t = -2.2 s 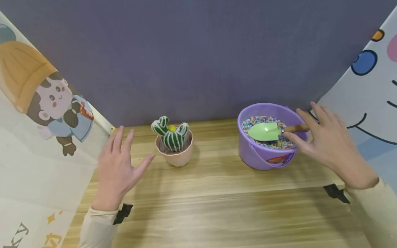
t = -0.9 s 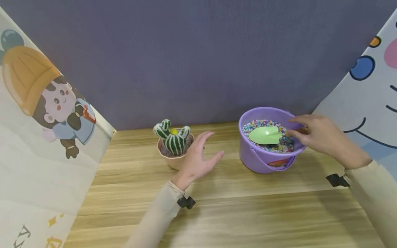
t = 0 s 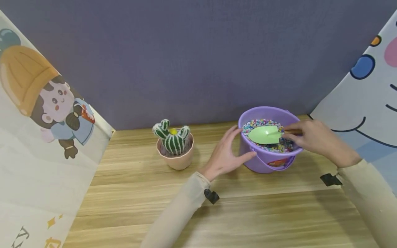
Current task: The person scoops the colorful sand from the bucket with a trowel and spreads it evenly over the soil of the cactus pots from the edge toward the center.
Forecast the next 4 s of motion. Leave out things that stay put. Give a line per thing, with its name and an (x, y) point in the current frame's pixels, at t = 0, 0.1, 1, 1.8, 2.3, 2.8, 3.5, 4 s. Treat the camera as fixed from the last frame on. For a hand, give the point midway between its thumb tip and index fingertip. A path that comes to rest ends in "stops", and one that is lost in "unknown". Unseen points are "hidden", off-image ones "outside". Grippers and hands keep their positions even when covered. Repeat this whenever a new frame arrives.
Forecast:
green trowel with wooden handle: (272, 134) (272, 135) (277, 133) (271, 134) (273, 130) (279, 128) (281, 128) (275, 127)
right hand: (287, 133) (287, 133) (292, 134) (284, 132) (288, 130) (295, 129) (298, 130) (293, 128)

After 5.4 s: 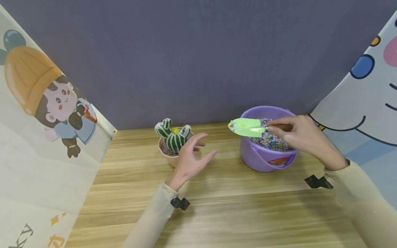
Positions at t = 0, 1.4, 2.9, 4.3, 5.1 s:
green trowel with wooden handle: (254, 128) (236, 135) (210, 138) stops
left hand: (213, 144) (173, 150) (168, 147) stops
right hand: (271, 127) (249, 133) (220, 137) (218, 135) (216, 135)

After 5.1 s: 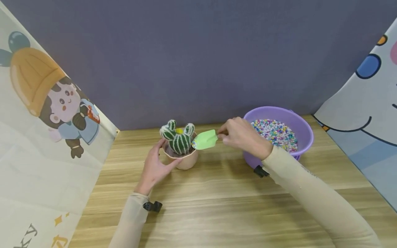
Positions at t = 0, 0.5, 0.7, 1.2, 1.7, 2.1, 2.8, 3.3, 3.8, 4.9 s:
green trowel with wooden handle: (211, 138) (212, 137) (212, 138) (212, 138) (212, 138) (212, 138) (214, 138) (216, 138) (220, 134) (250, 126)
left hand: (173, 149) (173, 147) (173, 148) (173, 149) (173, 147) (175, 147) (176, 148) (175, 147) (170, 147) (215, 158)
right hand: (219, 136) (220, 135) (219, 135) (220, 136) (221, 136) (221, 136) (224, 135) (227, 135) (231, 132) (265, 126)

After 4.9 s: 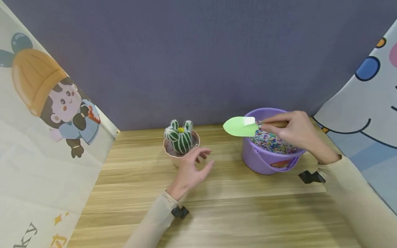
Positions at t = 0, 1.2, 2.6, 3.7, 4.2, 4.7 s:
green trowel with wooden handle: (249, 127) (290, 131) (274, 137) (284, 132) (284, 131) (280, 129)
left hand: (214, 159) (252, 147) (254, 142) unknown
right hand: (264, 127) (308, 131) (287, 136) (302, 132) (303, 131) (300, 130)

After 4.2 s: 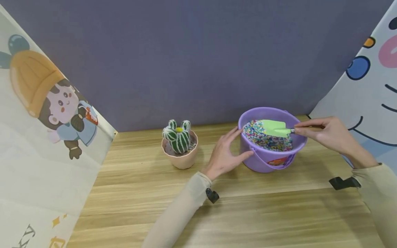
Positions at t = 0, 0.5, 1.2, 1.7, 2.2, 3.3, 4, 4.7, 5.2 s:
green trowel with wooden handle: (280, 129) (277, 128) (264, 129) (254, 130) (244, 132) (225, 133) (216, 130) (211, 133) (209, 134)
left hand: (250, 140) (241, 141) (223, 145) (213, 148) (199, 150) (168, 146) (172, 147) stops
right hand: (299, 129) (296, 128) (284, 128) (272, 130) (262, 132) (239, 132) (229, 128) (220, 132) (217, 131)

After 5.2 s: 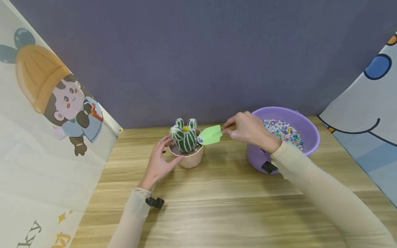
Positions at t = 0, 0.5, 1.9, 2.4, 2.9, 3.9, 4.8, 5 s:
green trowel with wooden handle: (216, 134) (217, 136) (219, 139) (220, 137) (220, 138) (230, 131) (259, 125) (266, 126)
left hand: (178, 148) (181, 148) (182, 145) (182, 145) (182, 145) (176, 143) (220, 155) (229, 152)
right hand: (224, 131) (226, 133) (229, 136) (230, 134) (231, 134) (244, 129) (278, 124) (286, 124)

